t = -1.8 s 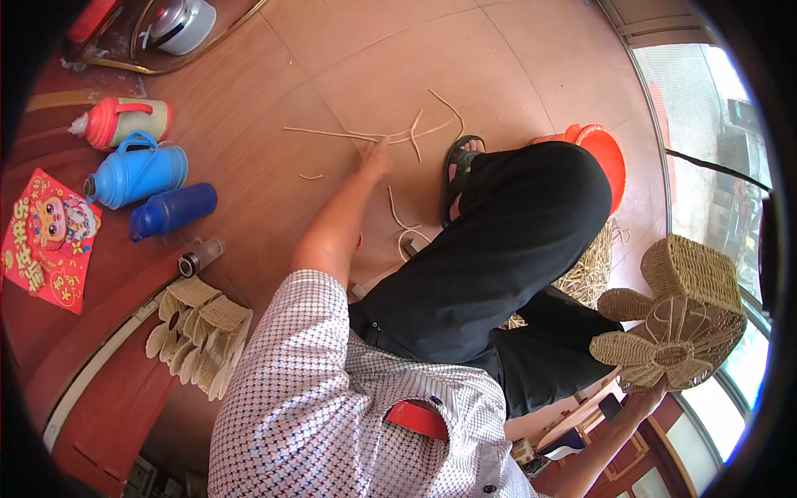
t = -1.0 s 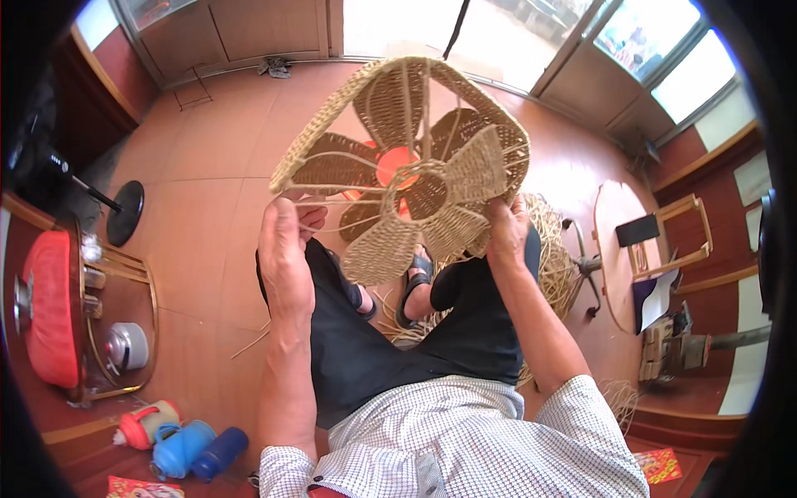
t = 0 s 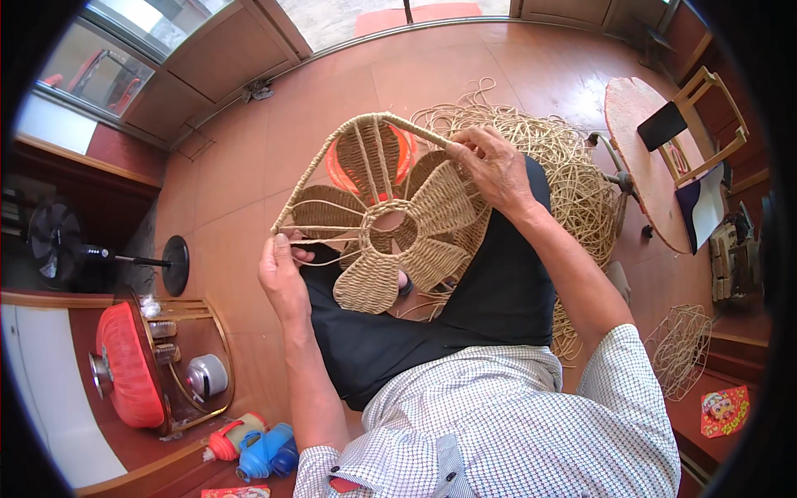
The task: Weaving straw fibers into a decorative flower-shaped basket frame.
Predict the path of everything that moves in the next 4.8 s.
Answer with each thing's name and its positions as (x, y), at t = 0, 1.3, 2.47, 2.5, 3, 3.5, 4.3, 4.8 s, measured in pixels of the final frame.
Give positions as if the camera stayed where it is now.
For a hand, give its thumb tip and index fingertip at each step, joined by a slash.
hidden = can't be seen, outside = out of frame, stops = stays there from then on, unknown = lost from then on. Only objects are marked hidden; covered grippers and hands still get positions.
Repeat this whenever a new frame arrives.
long straw cord: hidden hidden (543, 229) (544, 227) (513, 228) (457, 274) (430, 277) (428, 287)
left hand: (278, 233)/(296, 229) (278, 252)/(284, 248) (296, 242)/(313, 245) (316, 238)/(332, 242) (501, 215)/(517, 232) (411, 299)/(412, 321) (202, 351)/(209, 362) (180, 362)/(187, 371)
right hand: (451, 148)/(457, 146) (433, 160)/(441, 156) (542, 220)/(544, 219) (544, 216)/(545, 215) (513, 264)/(486, 267) (503, 212)/(487, 224) (592, 175)/(583, 174) (587, 180)/(577, 177)

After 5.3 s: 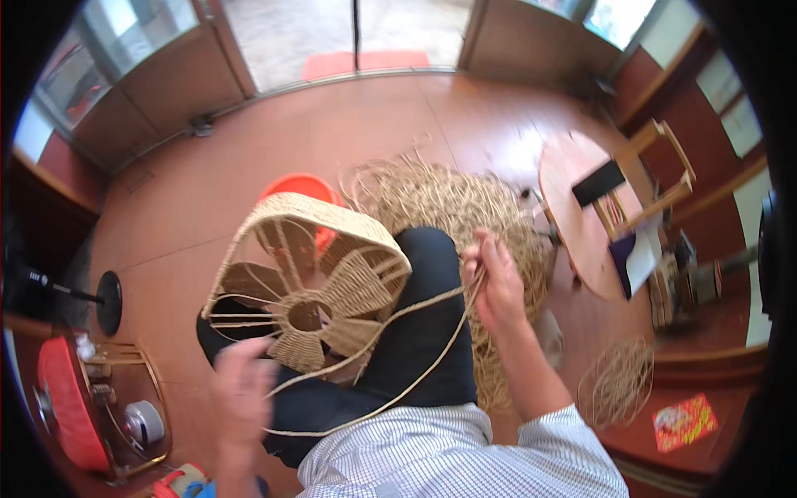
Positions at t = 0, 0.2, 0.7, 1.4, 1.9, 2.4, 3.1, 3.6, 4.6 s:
long straw cord: (374, 342) (316, 385) (313, 392) (306, 345) (233, 361) (239, 372) (229, 382) (210, 334) (225, 330)
left hand: (264, 369)/(259, 352) (411, 342)/(403, 319) (387, 340)/(390, 355) (246, 359)/(256, 372) (187, 377)/(196, 392) (178, 365)/(186, 377) (271, 333)/(270, 327) (273, 292)/(271, 288) (308, 283)/(303, 271)
right hand: (493, 238)/(475, 234) (433, 264)/(414, 258) (396, 311)/(377, 301) (418, 292)/(399, 300) (337, 342)/(331, 306) (325, 376)/(322, 388) (317, 290)/(318, 282) (307, 278)/(301, 259) (336, 266)/(339, 261)

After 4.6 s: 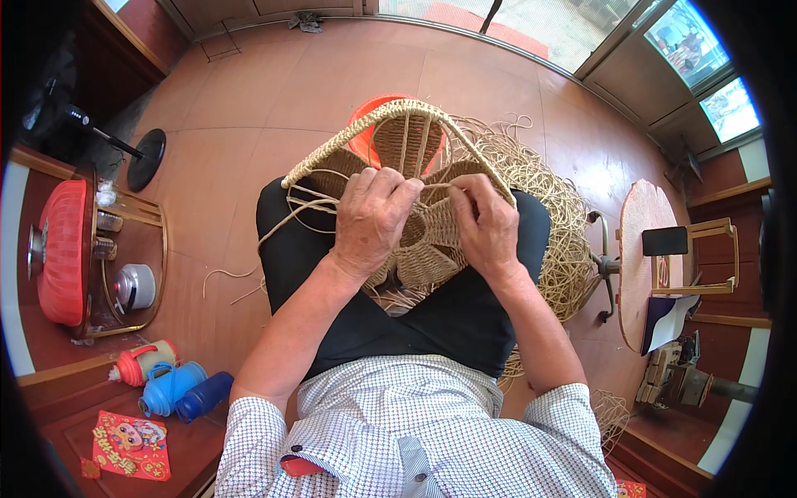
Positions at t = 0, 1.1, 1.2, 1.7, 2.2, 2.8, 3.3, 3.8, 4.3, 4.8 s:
long straw cord: (299, 209) (308, 205) (316, 188) (314, 168) (312, 175) (313, 173) (315, 172) (340, 151) (324, 225) (314, 237)
left hand: (412, 197)/(417, 183) (402, 201)/(405, 187) (404, 199)/(406, 178) (415, 165)/(408, 166) (404, 183)/(411, 169) (399, 193)/(401, 186) (400, 200)/(404, 191) (326, 157)/(329, 145) (305, 233)/(304, 239) (296, 245)/(293, 251)
right hand: (451, 192)/(455, 188) (449, 190)/(452, 186) (446, 188)/(450, 182) (426, 193)/(433, 190) (420, 190)/(422, 187) (421, 198)/(421, 185) (418, 217)/(416, 198) (435, 205)/(439, 184) (432, 206)/(430, 186) (422, 211)/(422, 197)

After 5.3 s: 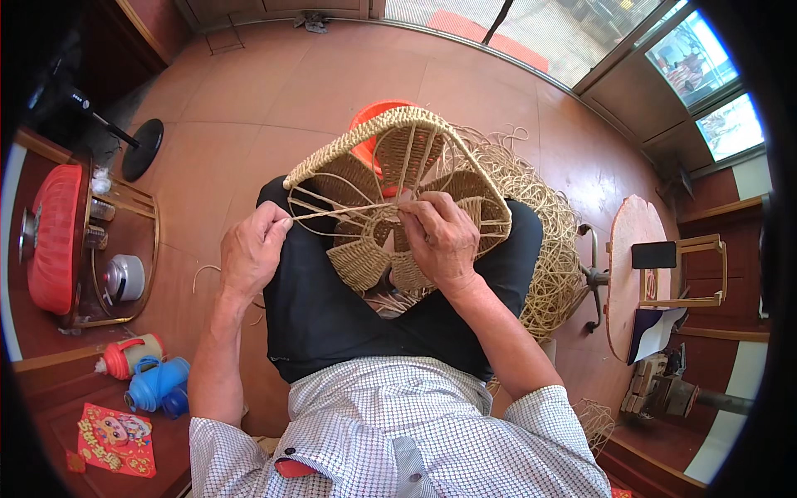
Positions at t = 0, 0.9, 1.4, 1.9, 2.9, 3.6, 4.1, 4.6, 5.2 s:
long straw cord: (305, 217) (341, 159) (276, 247) (317, 204) (420, 303) (205, 271) (173, 274) (133, 279) (280, 336)
left hand: (284, 220)/(279, 228) (325, 148)/(318, 153) (368, 162)/(360, 167) (447, 251)/(445, 238) (307, 259)/(296, 263) (136, 249)/(130, 256) (112, 248)/(107, 255) (63, 283)/(58, 285) (272, 278)/(271, 269)
right hand: (404, 215)/(406, 205) (383, 197)/(396, 199) (381, 192)/(381, 126) (465, 217)/(468, 173) (594, 411)/(592, 411) (565, 315)/(574, 303) (379, 197)/(389, 191) (377, 195)/(381, 180) (375, 186)/(380, 143)

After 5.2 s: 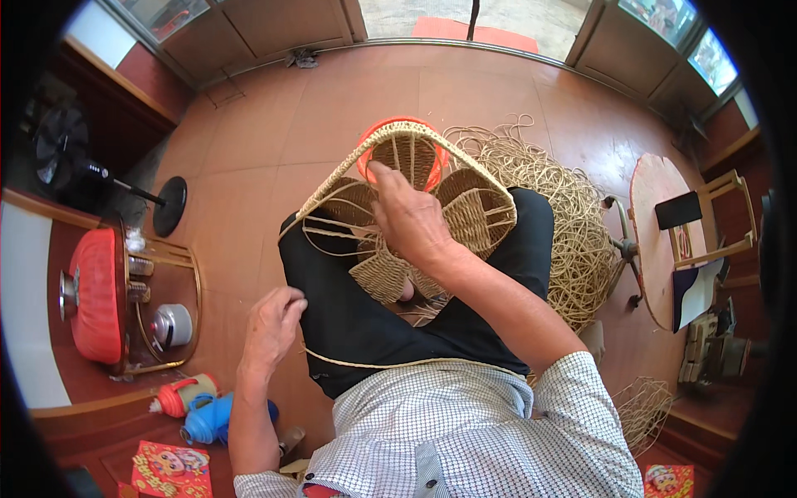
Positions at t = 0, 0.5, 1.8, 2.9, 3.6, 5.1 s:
long straw cord: (318, 355) (363, 190) (417, 188) (489, 223) (559, 228) (562, 248)
left hand: (303, 303)/(301, 296) (399, 216)/(400, 205) (405, 219)/(408, 205) (437, 217)/(438, 211) (435, 211)/(431, 208) (439, 197)/(438, 186)
right hand: (381, 204)/(376, 164) (456, 198)/(452, 189) (431, 207)/(439, 159) (542, 234)/(543, 215) (694, 267)/(692, 267) (644, 292)/(649, 291)

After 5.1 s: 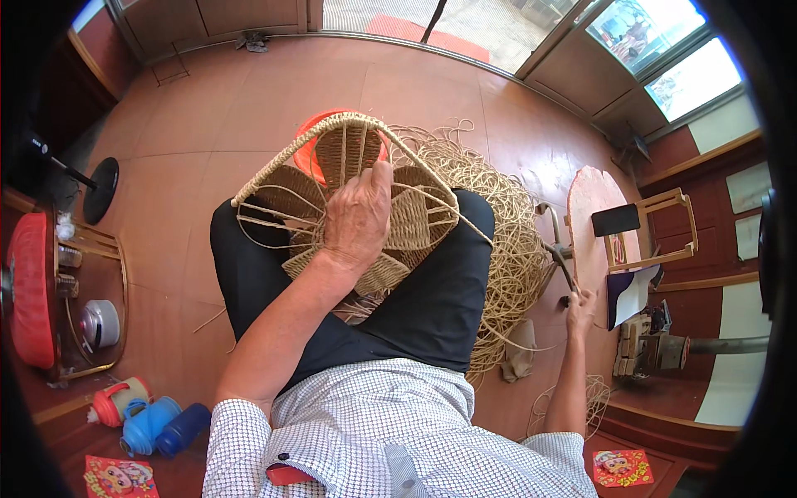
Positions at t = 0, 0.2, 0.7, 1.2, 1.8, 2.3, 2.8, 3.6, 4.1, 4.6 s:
long straw cord: (498, 249) (488, 233) (411, 184) (213, 288) (324, 257) (229, 326) (356, 268) (352, 241) (360, 250) (373, 261)
left hand: (381, 192)/(381, 181) (382, 190)/(375, 184) (343, 204)/(337, 197) (76, 373)/(80, 370) (298, 264)/(293, 242) (107, 368)/(106, 369) (336, 284)/(338, 265) (320, 200)/(315, 194) (318, 119)/(318, 113) (342, 172)/(328, 164)
right hand: (577, 293)/(582, 292) (539, 264)/(551, 249) (364, 218)/(366, 202) (372, 209)/(378, 205) (382, 202)/(383, 192) (378, 201)/(389, 196) (376, 201)/(381, 198) (372, 216)/(378, 202) (352, 236)/(354, 192) (350, 234)/(349, 197)

